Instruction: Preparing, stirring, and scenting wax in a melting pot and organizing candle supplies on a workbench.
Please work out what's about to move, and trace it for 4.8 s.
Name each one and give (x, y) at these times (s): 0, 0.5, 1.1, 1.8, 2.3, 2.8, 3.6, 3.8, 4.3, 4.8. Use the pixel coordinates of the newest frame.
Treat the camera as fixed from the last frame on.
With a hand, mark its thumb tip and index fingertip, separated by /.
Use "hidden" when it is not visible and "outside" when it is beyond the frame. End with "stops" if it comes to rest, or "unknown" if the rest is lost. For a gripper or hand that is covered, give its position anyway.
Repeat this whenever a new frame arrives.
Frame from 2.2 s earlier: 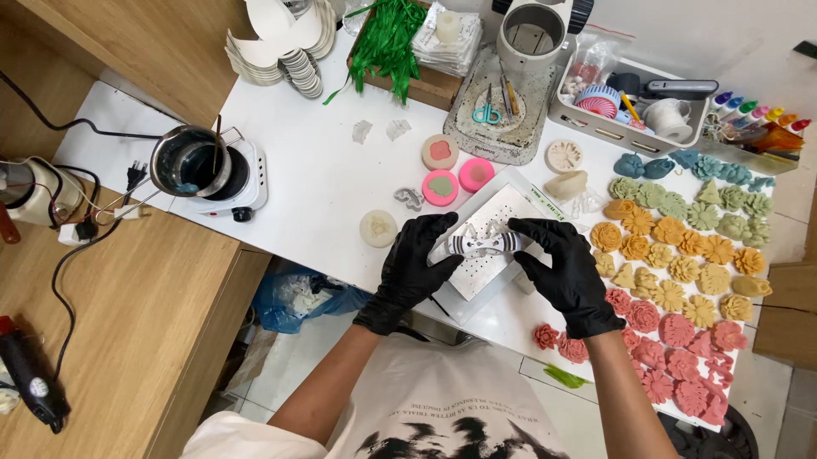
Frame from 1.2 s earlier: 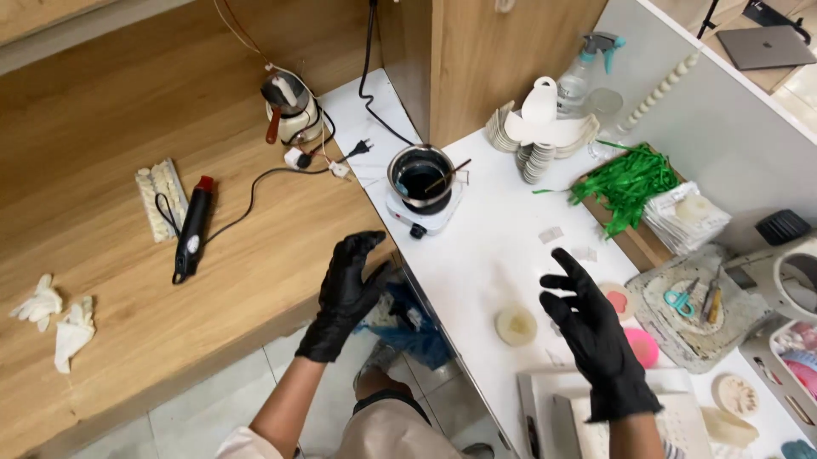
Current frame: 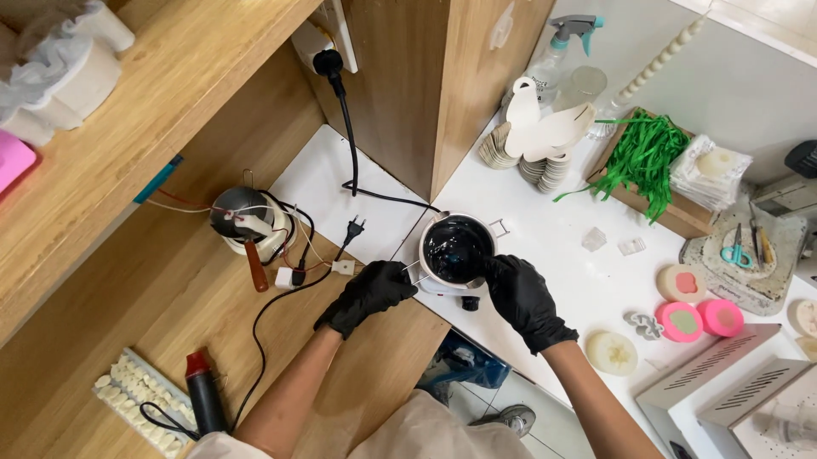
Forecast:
steel melting pot: (457, 250) (487, 243) (719, 322) outside (797, 354) (793, 357) (808, 360) outside outside outside
thin gold stirring spoon: (484, 259) (533, 258) (772, 360) outside outside outside outside outside outside outside
left hand: (417, 289)/(406, 291) (440, 289)/(424, 284) (651, 367)/(620, 357) (773, 419)/(746, 402) (737, 387)/(714, 371) (728, 382)/(709, 367) (734, 366)/(719, 350) (743, 355)/(736, 337) (765, 341)/(755, 325) (788, 343)/(780, 327)
right hand: (493, 276)/(483, 264) (573, 281)/(554, 254) outside outside outside outside outside outside outside outside

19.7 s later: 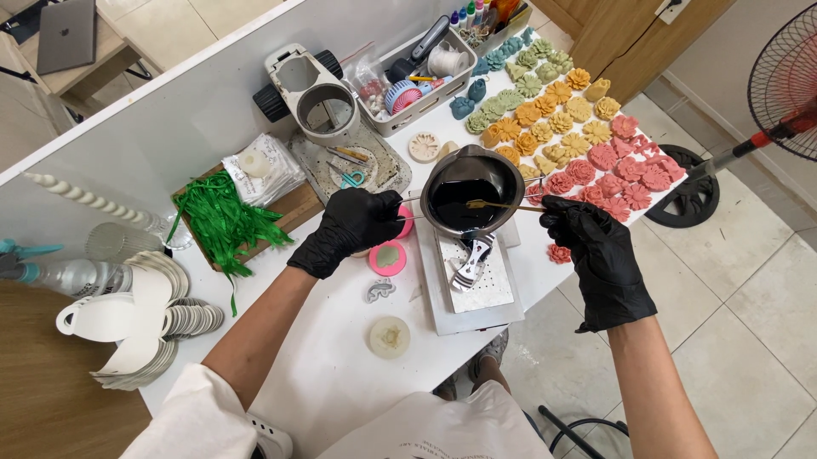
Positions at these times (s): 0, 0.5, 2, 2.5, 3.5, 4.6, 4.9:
steel melting pot: (472, 193) (472, 193) (474, 193) (473, 194) (443, 179) (410, 225) (416, 223)
thin gold stirring spoon: (507, 205) (507, 206) (507, 204) (505, 204) (485, 192) (459, 212) (461, 213)
left hand: (398, 225)/(392, 212) (398, 225)/(396, 208) (399, 224)/(394, 210) (399, 225)/(394, 213) (382, 239)/(365, 238) (388, 309)/(372, 317) (387, 303)/(373, 308)
right hand: (577, 210)/(553, 203) (578, 210)/(555, 202) (578, 208)/(556, 201) (575, 208)/(552, 202) (550, 178)/(522, 177) (519, 170)/(491, 181) (523, 176)/(496, 186)

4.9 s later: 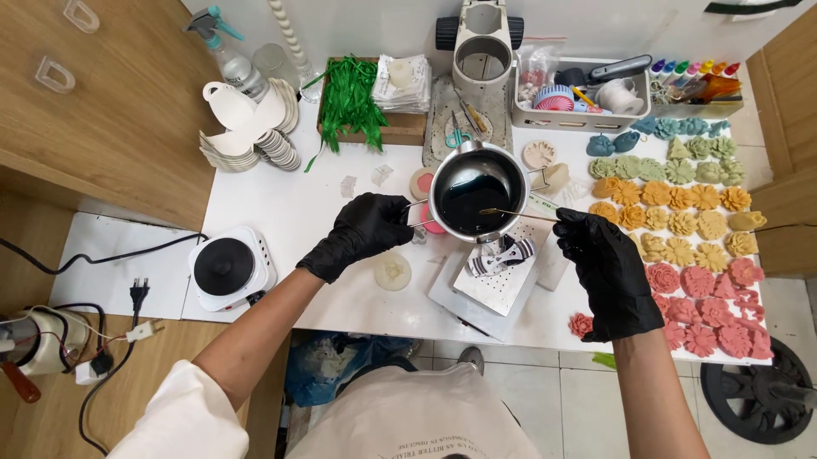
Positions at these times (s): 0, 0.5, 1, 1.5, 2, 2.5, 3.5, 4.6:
steel melting pot: (477, 193) (484, 199) (489, 200) (489, 202) stops
left hand: (408, 234)/(396, 229) (412, 232)/(404, 225) (415, 231)/(415, 216) stops

